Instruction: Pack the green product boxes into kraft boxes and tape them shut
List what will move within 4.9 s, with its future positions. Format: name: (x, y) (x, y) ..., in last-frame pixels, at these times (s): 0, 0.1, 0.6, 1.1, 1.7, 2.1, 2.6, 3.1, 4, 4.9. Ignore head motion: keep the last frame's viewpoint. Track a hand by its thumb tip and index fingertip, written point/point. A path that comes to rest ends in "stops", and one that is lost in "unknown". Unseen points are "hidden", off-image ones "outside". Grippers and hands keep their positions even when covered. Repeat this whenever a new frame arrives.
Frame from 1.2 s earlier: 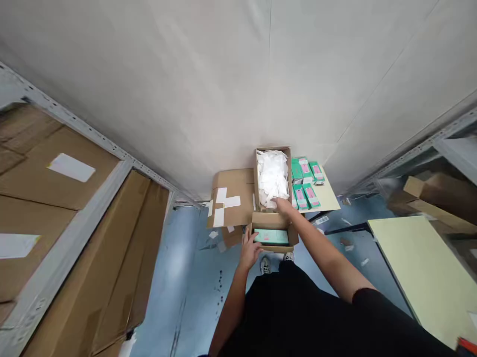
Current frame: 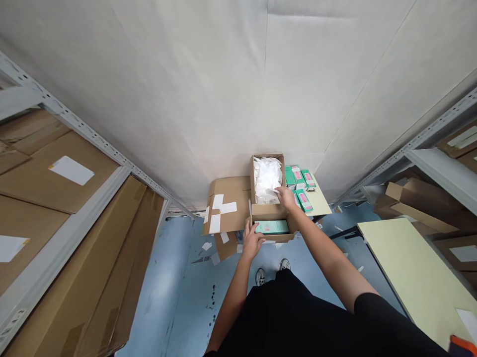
small kraft box: (271, 224) (272, 223) (285, 219) (337, 232) (451, 286) (464, 277) (433, 269) (435, 271) (431, 268) (426, 267)
white padding sheet: (273, 192) (272, 193) (283, 221) (341, 238) (460, 293) (469, 277) (441, 267) (442, 272) hidden hidden
left hand: (263, 239)/(264, 240) (264, 238)/(264, 239) (276, 236)/(278, 235) (324, 246)/(325, 247) (421, 284)/(421, 283) (428, 268)/(429, 268) (419, 250)/(420, 243) (403, 260)/(421, 253) (424, 252)/(426, 243) (418, 259)/(424, 256)
right hand: (277, 192)/(273, 191) (278, 193)/(273, 191) (285, 235)/(285, 219) (364, 249)/(366, 234) outside outside unknown

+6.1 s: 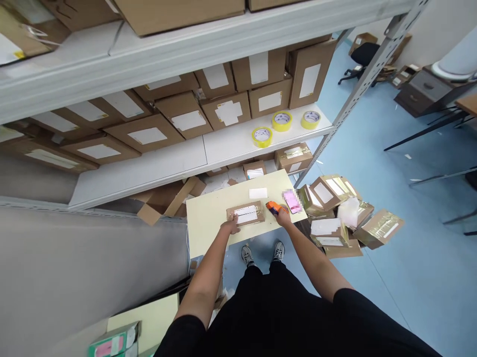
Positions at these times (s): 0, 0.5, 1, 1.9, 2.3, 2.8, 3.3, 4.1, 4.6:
orange and blue tape dispenser: (274, 209) (251, 208) (250, 219) (249, 223) (252, 221) stops
left hand: (241, 232)/(237, 215) (238, 228)/(239, 216) (235, 223)/(237, 211) (240, 214)/(242, 215) (228, 210)/(231, 211) (212, 215)/(216, 216) (219, 218)/(221, 219) (231, 218)/(232, 219) (231, 215)/(234, 216)
right hand: (275, 214)/(277, 210) (252, 215)/(254, 209) (250, 226)/(251, 219) (250, 227)/(251, 220) (253, 223)/(256, 220) (251, 223)/(254, 218) (249, 222)/(253, 217) stops

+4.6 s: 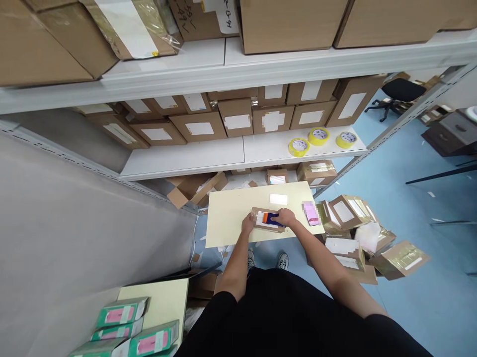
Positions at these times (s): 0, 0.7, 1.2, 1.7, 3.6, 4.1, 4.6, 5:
small kraft box: (267, 219) (272, 219) (251, 214) (250, 217) (265, 220) (268, 218) (268, 218) (258, 216)
orange and blue tape dispenser: (272, 219) (304, 225) (261, 213) (250, 214) (266, 216) (288, 220) (303, 224) (283, 221)
left hand: (252, 213)/(254, 214) (257, 214)/(256, 214) (238, 209)/(238, 207) (240, 208)/(245, 210) (253, 210)/(254, 210) (255, 210)/(255, 209) (255, 209)/(256, 210) (243, 207)/(246, 211)
right hand: (270, 219)/(276, 217) (306, 225)/(313, 225) (263, 214)/(269, 215) (250, 212)/(259, 209) (265, 215)/(274, 213) (287, 219)/(297, 221) (302, 223)/(312, 226) (281, 218)/(291, 223)

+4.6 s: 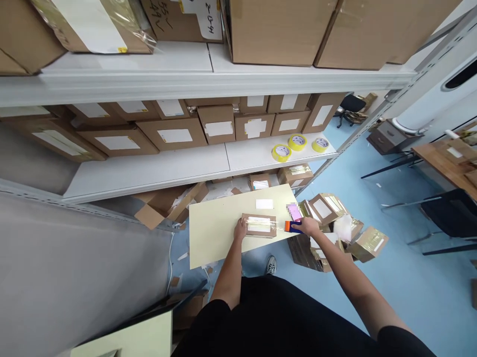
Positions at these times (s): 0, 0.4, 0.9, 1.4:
small kraft box: (259, 225) (249, 225) (238, 226) (253, 225)
orange and blue tape dispenser: (293, 226) (274, 226) (242, 224) (259, 221)
left hand: (244, 218)/(244, 219) (231, 218)/(234, 221) (229, 216)/(225, 213) (245, 216)/(240, 214)
right hand: (292, 226)/(301, 227) (273, 224)/(282, 227) (241, 222)/(252, 221) (256, 221)/(266, 217)

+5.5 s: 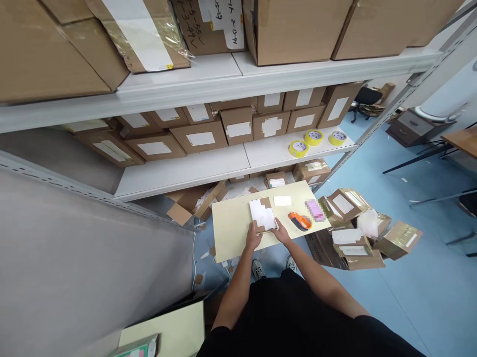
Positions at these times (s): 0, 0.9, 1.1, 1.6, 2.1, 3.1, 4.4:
white shipping label: (282, 200) (282, 200) (283, 200) (291, 193) (298, 195) (296, 187) (291, 189)
right hand: (271, 228)/(272, 218) (285, 201)/(291, 199) (284, 203)/(290, 199) (296, 194)/(296, 197) (301, 197)/(306, 202) (304, 192)/(305, 200) (332, 187)/(326, 193)

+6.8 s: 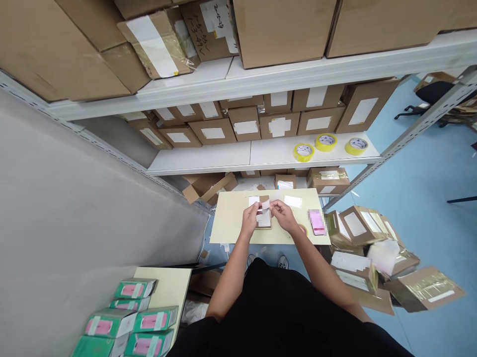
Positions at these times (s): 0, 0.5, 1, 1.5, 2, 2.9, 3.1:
white shipping label: (264, 206) (252, 202) (198, 190) (168, 206) (218, 199) (254, 213) (256, 213)
label backing paper: hidden (254, 201) (241, 189) (198, 185) hidden hidden hidden
left hand: (259, 203)/(265, 205) (252, 203)/(254, 206) (191, 194)/(196, 198) (164, 208)/(172, 209) (219, 209)/(219, 207) (248, 219)/(245, 219) (248, 220)/(246, 220)
right hand: (269, 208)/(270, 209) (254, 203)/(257, 205) (243, 194)/(249, 194) (202, 185)/(206, 184) (218, 201)/(222, 206) (258, 222)/(260, 218) (258, 223)/(260, 219)

